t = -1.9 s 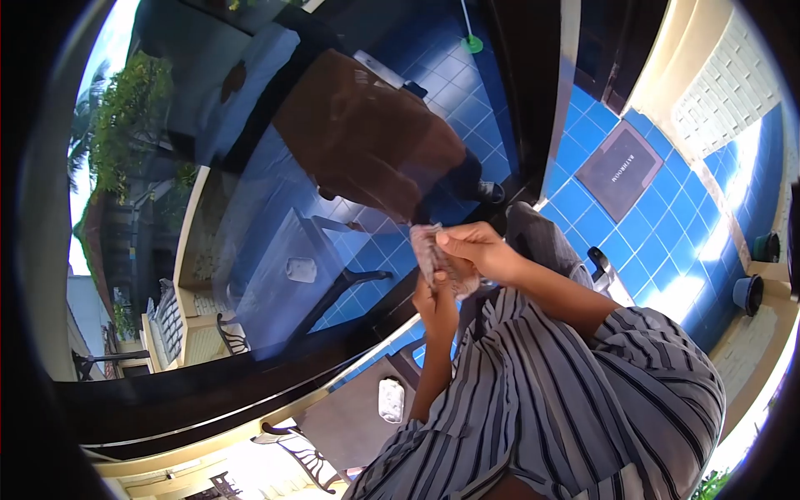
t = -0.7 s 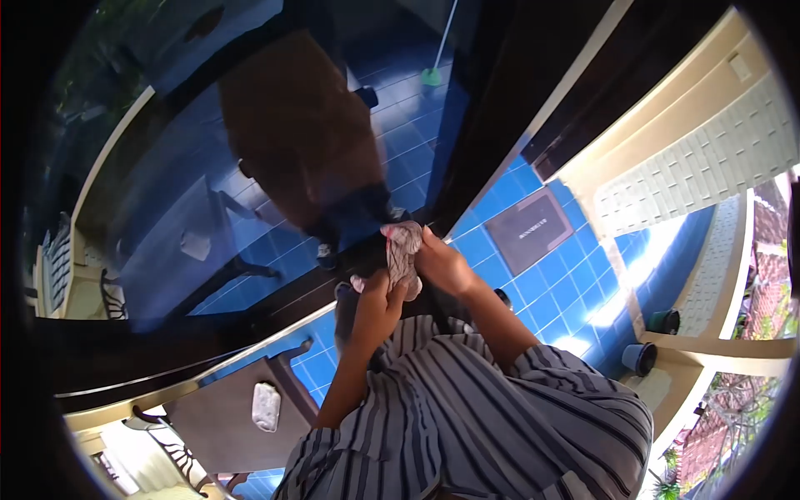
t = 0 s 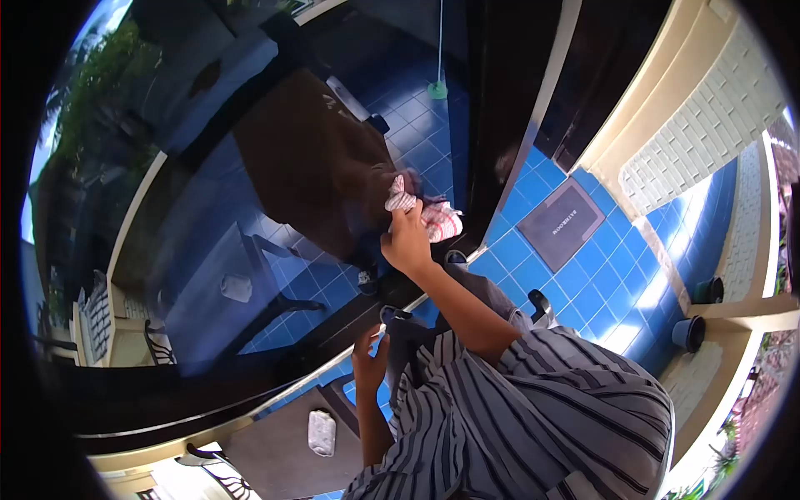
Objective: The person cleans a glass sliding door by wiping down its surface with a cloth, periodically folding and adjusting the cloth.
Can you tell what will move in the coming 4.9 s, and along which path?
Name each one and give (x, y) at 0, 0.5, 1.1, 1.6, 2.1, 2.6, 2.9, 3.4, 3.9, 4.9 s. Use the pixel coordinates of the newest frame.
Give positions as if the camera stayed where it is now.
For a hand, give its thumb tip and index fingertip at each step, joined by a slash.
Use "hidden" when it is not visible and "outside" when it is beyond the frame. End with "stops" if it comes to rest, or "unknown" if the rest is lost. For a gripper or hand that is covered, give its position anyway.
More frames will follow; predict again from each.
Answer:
red and white striped cloth: (425, 212) (414, 198) (422, 219) (437, 190) (422, 210) (433, 192) (404, 203) (450, 179) (435, 217) (429, 198)
left hand: (388, 337)/(378, 326) (372, 325)/(363, 315) (375, 321)/(367, 311) (374, 329)/(366, 318) (381, 329)/(372, 318) (375, 332)/(367, 320) (375, 334)/(367, 321) (371, 345)/(361, 333) (379, 338)/(369, 325) (387, 337)/(376, 324)
right hand: (393, 225)/(398, 201) (399, 219)/(403, 194) (401, 226)/(403, 208) (416, 200)/(421, 190) (405, 217)/(407, 207) (424, 197)/(426, 184) (408, 211)/(408, 203) (436, 191)/(436, 187) (435, 193)/(441, 194) (430, 192)/(433, 191)

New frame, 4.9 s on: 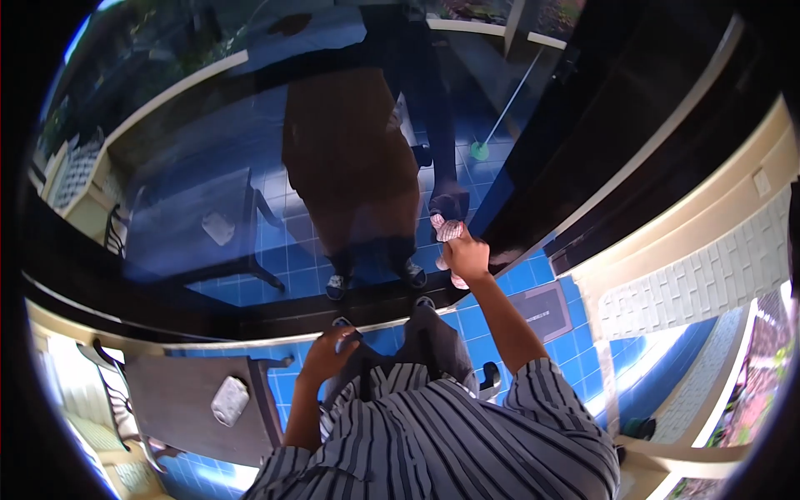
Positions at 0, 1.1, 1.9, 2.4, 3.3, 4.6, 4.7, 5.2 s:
red and white striped cloth: (450, 242) (450, 251) (450, 244) (442, 254) (452, 244) (461, 240) (450, 237) (431, 240)
left hand: (356, 344)/(351, 328) (363, 348)/(360, 331) (365, 343)/(361, 326) (363, 344)/(359, 327) (341, 346)/(337, 330) (341, 347)/(336, 332) (341, 348)/(336, 333) (332, 352)/(328, 333)
right hand: (453, 238)/(457, 238) (453, 247)/(455, 247) (452, 255)/(450, 249) (444, 258)/(439, 250) (460, 235)/(462, 233) (465, 218)/(466, 216) (444, 233)/(446, 231) (431, 245)/(432, 237)

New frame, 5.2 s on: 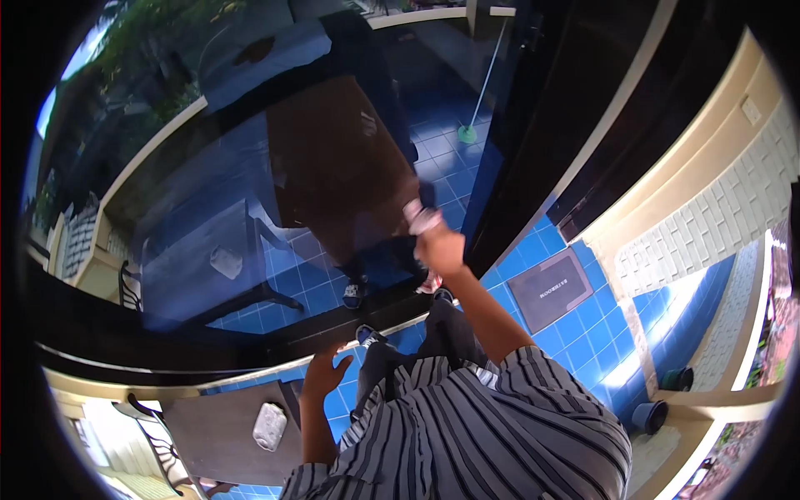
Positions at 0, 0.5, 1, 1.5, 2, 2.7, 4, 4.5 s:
red and white striped cloth: (425, 234) (425, 233) (423, 249) (423, 246) (419, 259) (435, 241) (445, 234) (437, 230)
left hand: (352, 359)/(344, 343) (361, 355)/(355, 337) (366, 352)/(360, 336) (359, 355)/(353, 338) (359, 353)/(353, 337) (361, 362)/(355, 347) (373, 357)/(368, 343) (371, 360)/(367, 345)
right hand: (426, 238)/(426, 231) (432, 239)/(432, 229) (412, 238)/(433, 225) (415, 239)/(435, 226) (417, 241)/(435, 232) (414, 263)/(428, 251) (427, 234)/(440, 230) (420, 247)/(431, 242)

